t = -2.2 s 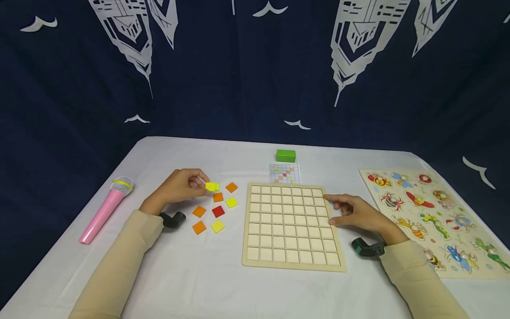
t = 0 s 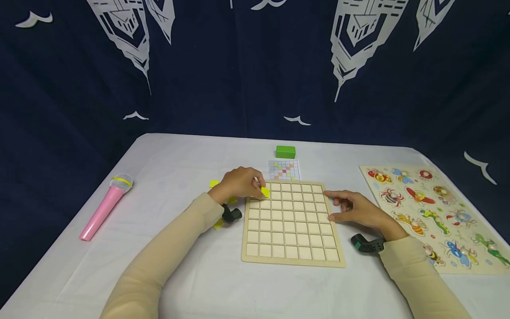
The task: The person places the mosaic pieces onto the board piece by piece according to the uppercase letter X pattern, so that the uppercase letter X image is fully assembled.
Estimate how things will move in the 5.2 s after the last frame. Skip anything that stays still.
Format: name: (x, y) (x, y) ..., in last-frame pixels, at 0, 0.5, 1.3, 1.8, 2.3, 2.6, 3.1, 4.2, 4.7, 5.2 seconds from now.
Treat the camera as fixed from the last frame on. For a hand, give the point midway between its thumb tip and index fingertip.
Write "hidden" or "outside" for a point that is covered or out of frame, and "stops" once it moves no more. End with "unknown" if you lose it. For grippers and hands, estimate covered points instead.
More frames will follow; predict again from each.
orange square mosaic tile: (217, 194) (217, 194) (217, 194) (217, 194) (217, 194) (217, 194) (220, 195) (233, 186) (248, 189) (266, 188)
left hand: (269, 194) (268, 196) (254, 183) (235, 174) (222, 187) (220, 191) (223, 195) (234, 187) (248, 190) (266, 191)

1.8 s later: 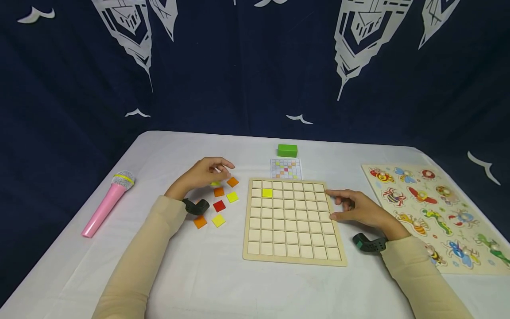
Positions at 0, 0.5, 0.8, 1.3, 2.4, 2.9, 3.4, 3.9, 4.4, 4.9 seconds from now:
orange square mosaic tile: (219, 192) (219, 192) (219, 192) (221, 193) (235, 184) (250, 187) (268, 187) (282, 186) (298, 189) (309, 193)
left hand: (237, 172) (224, 186) (222, 189) (224, 193) (236, 185) (250, 189) (268, 189) (284, 189) (301, 191) (312, 194)

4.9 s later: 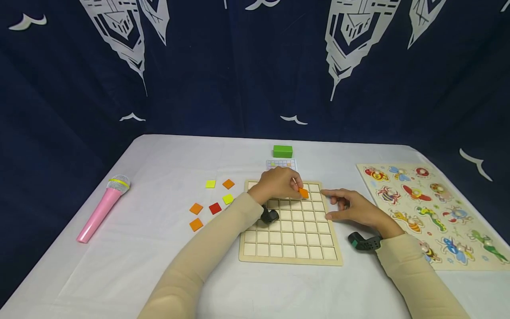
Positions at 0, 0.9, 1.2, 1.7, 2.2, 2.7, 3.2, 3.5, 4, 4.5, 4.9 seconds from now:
left hand: (307, 194) (308, 197) (310, 197) (301, 195) (270, 193) (243, 176) (217, 174) (213, 179) stops

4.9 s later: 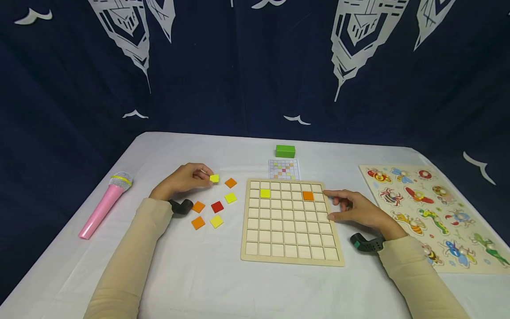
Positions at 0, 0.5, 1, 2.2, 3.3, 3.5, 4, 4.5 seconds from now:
yellow square mosaic tile: (214, 178) (220, 175) (231, 174) (264, 196) (276, 202) stops
left hand: (217, 180) (223, 176) (235, 176) (269, 196) (279, 204) (279, 205) (272, 192) (253, 175)

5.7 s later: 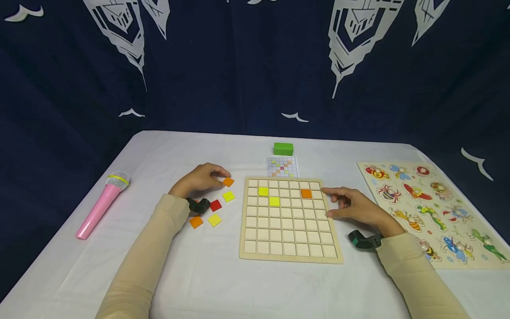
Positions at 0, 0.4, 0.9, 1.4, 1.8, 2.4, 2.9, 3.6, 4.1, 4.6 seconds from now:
orange square mosaic tile: (228, 182) (228, 180) (229, 173) (237, 172) (248, 175) (265, 186) (278, 193) (291, 199) (294, 201) (298, 202)
left hand: (232, 181) (233, 182) (234, 174) (241, 173) (251, 176) (270, 187) (284, 194) (298, 200) (300, 202) (302, 203)

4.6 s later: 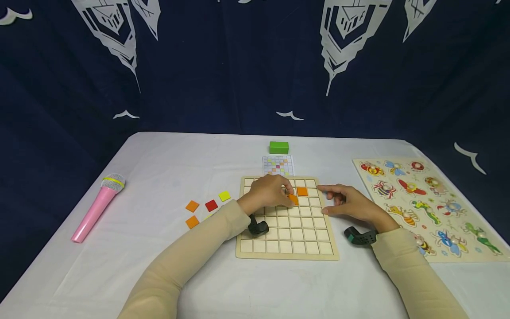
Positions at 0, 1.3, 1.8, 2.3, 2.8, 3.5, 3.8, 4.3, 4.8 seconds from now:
red square mosaic tile: (211, 206) (211, 206) (211, 206) (211, 206) (211, 205) (214, 197) (221, 194) (235, 194) (253, 199)
left hand: (298, 201) (263, 191) (234, 190) (214, 202) (214, 206) (215, 199) (222, 196) (237, 196) (255, 200)

